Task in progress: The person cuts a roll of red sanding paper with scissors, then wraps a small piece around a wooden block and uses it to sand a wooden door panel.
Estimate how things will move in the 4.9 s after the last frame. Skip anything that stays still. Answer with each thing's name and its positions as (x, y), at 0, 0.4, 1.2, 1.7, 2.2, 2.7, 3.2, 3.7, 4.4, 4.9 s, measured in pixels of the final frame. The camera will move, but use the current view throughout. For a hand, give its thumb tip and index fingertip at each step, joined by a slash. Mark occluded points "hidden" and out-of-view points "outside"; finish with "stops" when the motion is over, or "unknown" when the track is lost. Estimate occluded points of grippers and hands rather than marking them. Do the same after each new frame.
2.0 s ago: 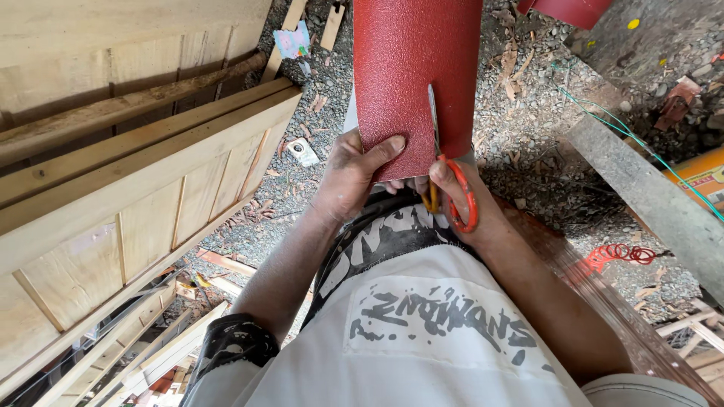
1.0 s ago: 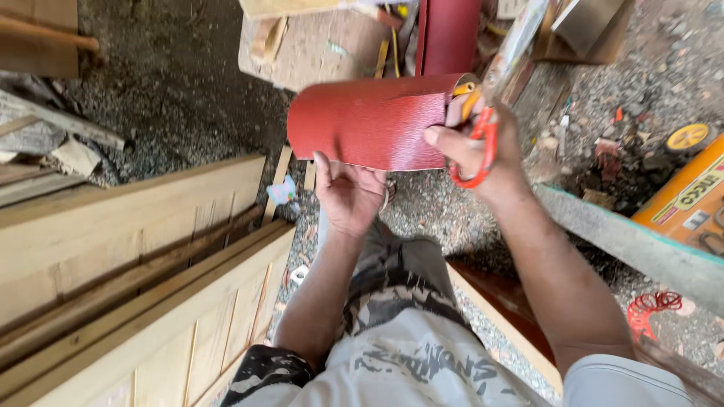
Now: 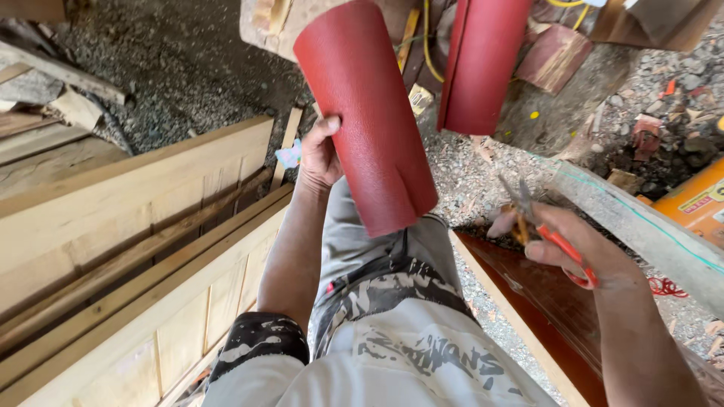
scissors with red and yellow handles: (534, 224) (439, 252) (522, 253) (453, 264) (440, 254) (430, 246) (403, 241) (387, 236) (394, 254) (406, 256)
wide curled sheet of red sandpaper: (365, 116) (348, 127) (370, 148) (345, 141) (348, 157) (366, 170) (368, 171) (371, 172) stops
left hand: (332, 121)/(355, 98) (304, 131)/(336, 118) (335, 169)/(345, 139) (312, 167)/(324, 148) (311, 177)/(325, 155) (323, 179)/(339, 172) (321, 188)/(338, 186) (321, 201)/(351, 204) (334, 211)/(342, 217) (344, 209)/(344, 210)
right hand: (531, 251)/(504, 232) (436, 273)/(429, 267) (505, 269)/(499, 261) (452, 286)/(458, 289) (443, 276)/(450, 277) (432, 259)/(424, 261) (410, 252)/(401, 252) (406, 256)/(395, 255) (401, 272)/(398, 256) (401, 284)/(405, 260)

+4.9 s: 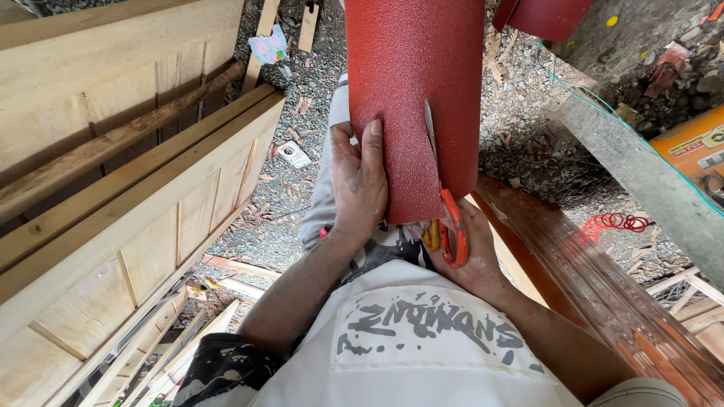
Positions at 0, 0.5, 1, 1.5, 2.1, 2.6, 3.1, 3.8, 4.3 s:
scissors with red and yellow handles: (441, 192) (439, 178) (436, 170) (453, 167) (467, 162) (469, 150) (471, 154) (476, 178) (475, 189)
wide curled sheet of red sandpaper: (414, 85) (409, 90) (413, 84) (426, 76) (425, 71) (413, 64) (409, 50) (407, 61) (430, 56)
left hand: (374, 125)/(370, 126) (376, 129)/(364, 126) (373, 126)/(367, 126) (391, 119)/(383, 75) (408, 110)/(401, 85) (406, 110)/(400, 87) (411, 118)/(410, 95) (413, 144)/(412, 119) (427, 156)/(425, 132)
right hand: (434, 225)/(437, 196) (456, 196)/(435, 186) (449, 183)/(440, 182) (450, 209)/(443, 190) (476, 194)/(461, 189) (475, 187)/(458, 184) (474, 178)/(461, 186) (474, 198)/(455, 177) (484, 216)/(462, 206)

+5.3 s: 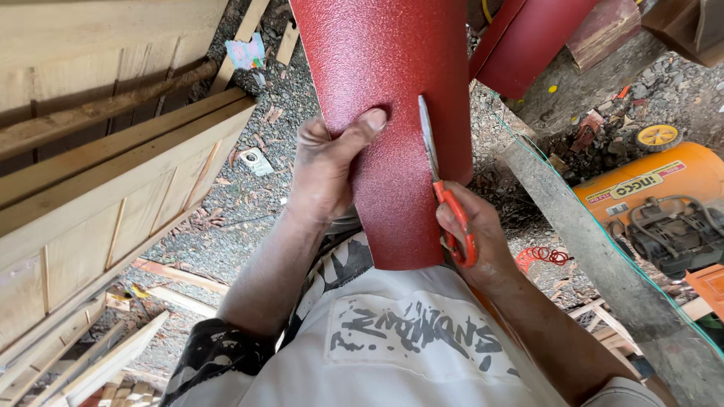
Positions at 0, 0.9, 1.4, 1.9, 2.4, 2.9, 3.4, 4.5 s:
scissors with red and yellow handles: (438, 184) (471, 184) (469, 211) (472, 199) (466, 195) (466, 192) (468, 187) (480, 163)
wide curled sheet of red sandpaper: (390, 85) (402, 80) (407, 75) (420, 78) (424, 75) (427, 73) (430, 73) (466, 41)
left hand: (371, 119)/(369, 107) (394, 122)/(394, 99) (391, 134)/(388, 106) (405, 150)/(403, 119) (406, 152)/(404, 116) (411, 158)/(412, 132) (409, 157)/(415, 136) (433, 103)/(435, 84)
right hand: (441, 209)/(428, 196) (485, 210)/(468, 212) (478, 232)/(458, 227) (475, 224)/(465, 221) (468, 222)/(457, 214) (464, 215)/(457, 221) (467, 209)/(461, 216) (477, 186)/(476, 199)

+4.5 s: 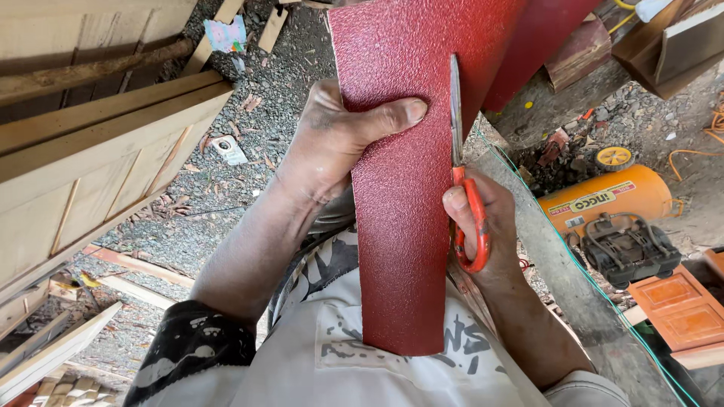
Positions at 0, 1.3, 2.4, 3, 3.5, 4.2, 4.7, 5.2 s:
scissors with red and yellow handles: (458, 172) (525, 16) (541, 34) outside (531, 88) (420, 244) (352, 189) (348, 201)
wide curled sheet of red sandpaper: (452, 51) outside outside (537, 60) (617, 4) (617, 4) (503, 86) (456, 120)
narrow strip of red sandpaper: hidden (430, 121) (444, 87) (487, 73) (434, 89) (424, 221) (346, 162) (343, 171)
left hand: (418, 110)/(421, 91) outside (499, 23)/outside outside (474, 4)/outside (442, 230)/(443, 218) unknown
right hand: (454, 195)/(452, 207) (542, 28)/(510, 44) (573, 38)/(502, 75) outside (497, 88)/(533, 93) (400, 236)/(408, 238) (340, 175)/(346, 177) (335, 184)/(339, 187)

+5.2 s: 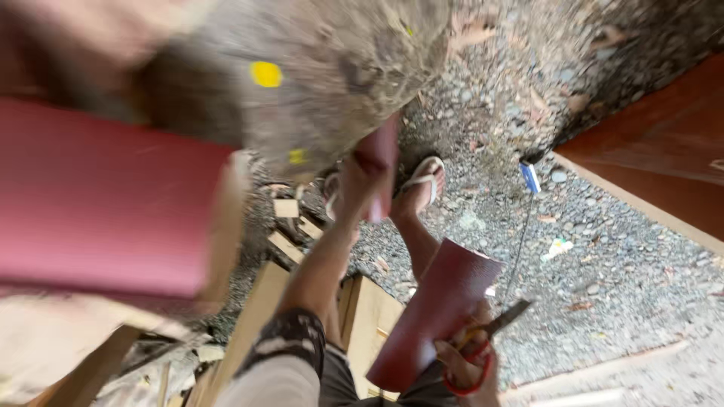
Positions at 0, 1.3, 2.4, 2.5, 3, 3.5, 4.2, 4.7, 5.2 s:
scissors with red and yellow handles: (484, 337) outside outside outside outside outside outside outside outside
right hand: (440, 347)/(453, 336) outside outside outside outside outside unknown

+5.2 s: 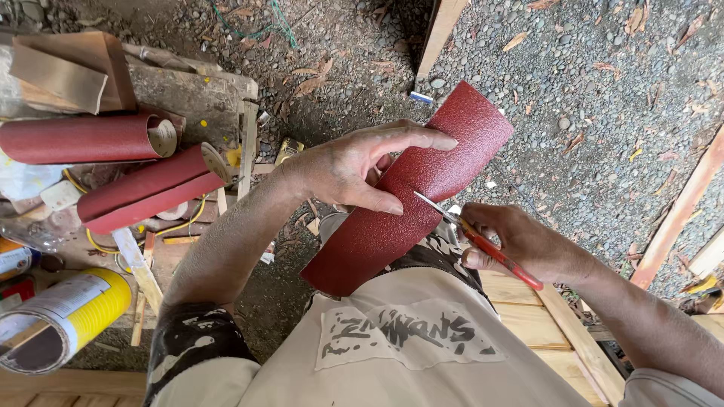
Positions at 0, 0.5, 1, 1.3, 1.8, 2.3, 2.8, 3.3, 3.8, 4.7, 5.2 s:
scissors with red and yellow handles: (462, 225) (454, 228) (445, 235) (441, 236) (442, 236) (454, 230) (451, 223) (453, 219) (449, 218) (451, 224) (462, 224)
narrow strip of red sandpaper: (407, 190) (397, 195) (385, 199) (386, 204) (388, 202) (400, 189) (399, 182) (395, 178) (388, 177) (394, 186) (403, 179)
left hand: (396, 213)/(448, 145) (395, 215)/(458, 151) (380, 216)/(440, 151) (389, 226)/(445, 159) (395, 226)/(445, 158) (406, 213)/(456, 144) (405, 207)/(450, 137) (403, 205)/(452, 135) (395, 202)/(440, 131) (403, 214)/(447, 145) (415, 201)/(445, 128)
right hand: (463, 264)/(465, 242) (451, 262)/(455, 244) (438, 272)/(458, 260) (431, 273)/(456, 260) (427, 270)/(461, 257) (441, 261)/(468, 253) (441, 255)/(468, 247) (442, 250)/(471, 242) (439, 243)/(464, 239) (445, 245)/(453, 225) (454, 249)/(455, 227)

